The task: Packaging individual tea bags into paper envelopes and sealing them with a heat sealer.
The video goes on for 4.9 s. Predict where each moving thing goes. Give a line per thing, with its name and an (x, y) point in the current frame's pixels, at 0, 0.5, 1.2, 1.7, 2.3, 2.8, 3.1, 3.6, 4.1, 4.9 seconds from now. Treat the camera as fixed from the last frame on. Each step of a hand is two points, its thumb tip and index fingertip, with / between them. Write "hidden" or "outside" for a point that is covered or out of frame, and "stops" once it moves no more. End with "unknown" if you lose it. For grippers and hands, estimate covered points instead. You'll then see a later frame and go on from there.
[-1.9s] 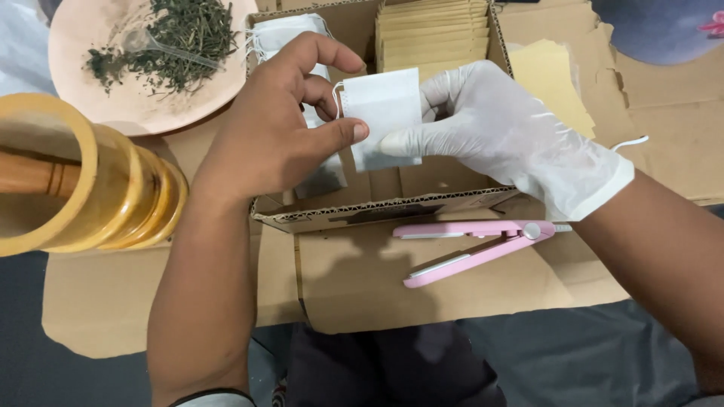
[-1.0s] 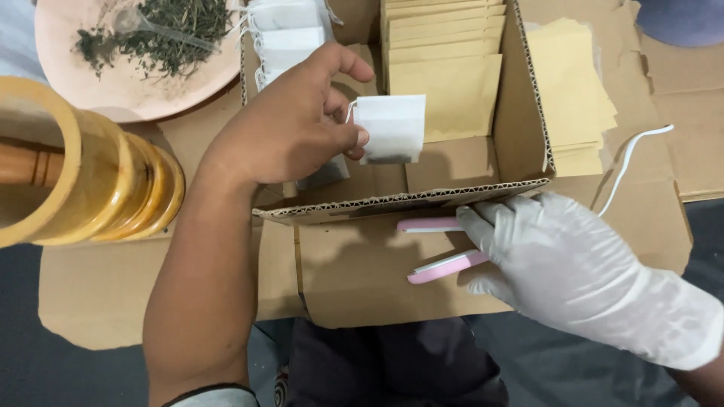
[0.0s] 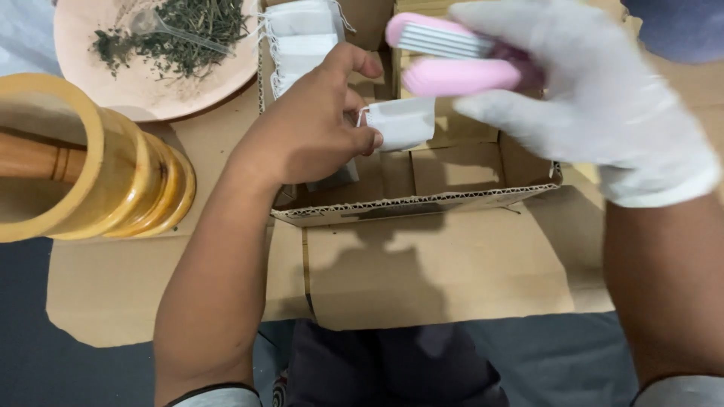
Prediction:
pink heat sealer: (486, 59) (457, 81) (450, 88) (451, 86) (453, 88) (451, 88) (453, 89) (451, 92) (453, 91) (458, 90)
left hand: (377, 140)/(377, 78) (381, 132)/(357, 11) (371, 132)/outside (372, 131)/(357, 11) (374, 130)/(367, 19) (380, 135)/(377, 36) (382, 135)/(378, 39) (365, 124)/(376, 40) (383, 133)/(378, 48) (405, 139)/(393, 118)
right hand: (463, 102)/(426, 49) (416, 121)/(421, 47) (404, 135)/(415, 64) (403, 133)/(420, 57) (402, 132)/(422, 66) (404, 137)/(419, 60) (404, 136)/(420, 64) (411, 120)/(417, 63) (413, 117)/(423, 68) (414, 115)/(441, 76)

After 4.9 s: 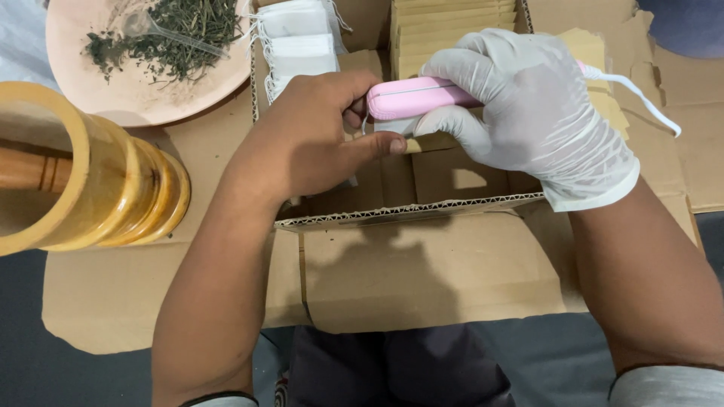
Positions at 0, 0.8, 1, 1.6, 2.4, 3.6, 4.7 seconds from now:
left hand: (403, 145)/(390, 122) (407, 126)/(377, 129) (410, 126)/(383, 123) (410, 152)/(412, 141) (402, 155)/(404, 148) stops

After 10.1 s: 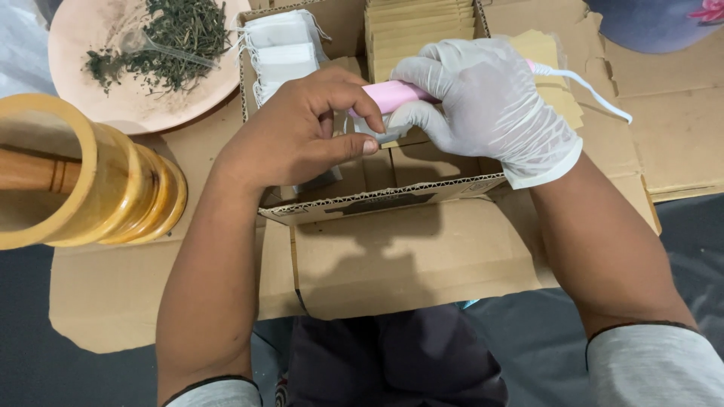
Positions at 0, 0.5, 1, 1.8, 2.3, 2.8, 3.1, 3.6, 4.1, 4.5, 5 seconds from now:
left hand: (380, 146)/(379, 132) (379, 145)/(378, 132) (380, 146)/(379, 133) (380, 147)/(378, 132) (381, 146)/(380, 132) (380, 146)/(380, 134) (381, 147)/(380, 133) (381, 146)/(380, 134) (381, 146)/(380, 133) (368, 138)/(346, 76) (357, 130)/(349, 78)
right hand: (386, 108)/(409, 80) (386, 110)/(406, 81) (386, 111)/(409, 82) (389, 107)/(405, 78) (386, 109)/(408, 81) (385, 110)/(407, 82) (385, 110)/(406, 81) (384, 112)/(407, 83) (385, 111)/(406, 83) (388, 102)/(405, 79) (392, 112)/(398, 66)

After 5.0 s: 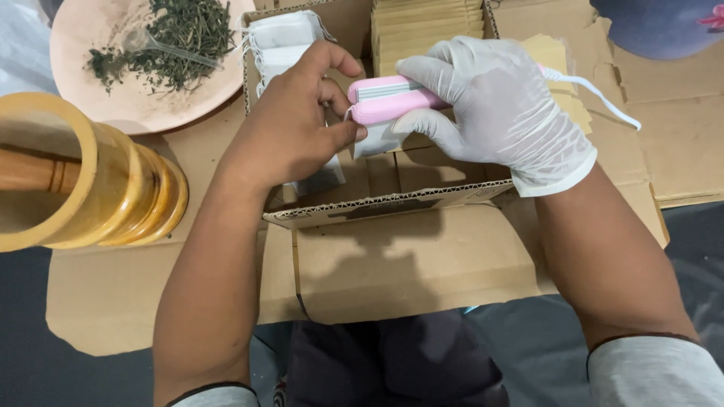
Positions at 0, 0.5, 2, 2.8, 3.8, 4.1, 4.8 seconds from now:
pink heat sealer: (436, 94) (453, 92) (447, 242) (456, 237) stops
tan paper envelope: (546, 61) (546, 61) (546, 61) (546, 61) (561, 81) (526, 63) (430, 39)
left hand: (362, 134)/(354, 82) (362, 134)/(360, 82) (358, 141)/(367, 105) (359, 141)/(367, 105) (360, 142)/(367, 108) (363, 141)/(369, 108) (359, 135)/(360, 88)
right hand: (398, 117)/(405, 70) (414, 130)/(425, 58) (412, 280)/(415, 215) (559, 124)/(572, 101) (577, 87)/(605, 29) (557, 26)/(521, 35) (439, 51)/(425, 45)

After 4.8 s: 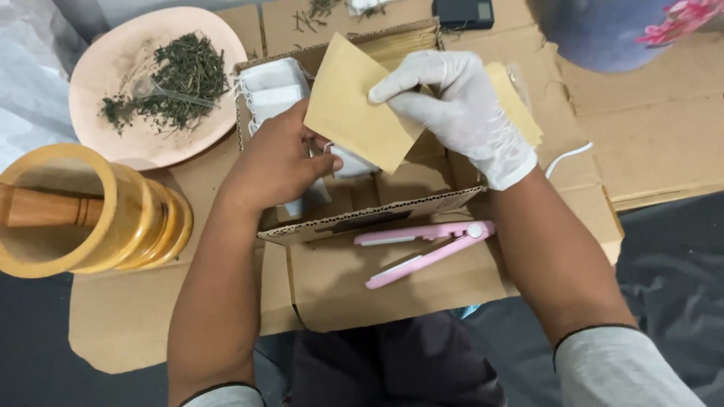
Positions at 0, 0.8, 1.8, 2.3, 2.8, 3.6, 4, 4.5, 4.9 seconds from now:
white filled tea bag: (352, 163) (341, 159) (348, 163) (343, 173) (367, 146) (360, 162) (359, 166) (354, 157) (358, 167)
tan paper envelope: (364, 103) (361, 113) (384, 54) (345, 114) (348, 118) (354, 124) (353, 125) (350, 124) (355, 140)
left hand: (337, 163)/(335, 126) (339, 152)/(325, 99) (336, 160)/(331, 152) (334, 147)/(331, 134) (340, 140)/(332, 133) (341, 155)/(332, 151) (342, 151)/(335, 145) (339, 144)/(332, 138) (344, 156)/(339, 148)
right hand: (390, 97)/(377, 94) (388, 105)/(375, 105) (407, 76)/(402, 52) (372, 118)/(393, 117) (373, 116)/(357, 84) (363, 114)/(346, 75) (372, 111)/(356, 85) (374, 103)/(358, 88) (370, 118)/(356, 99)

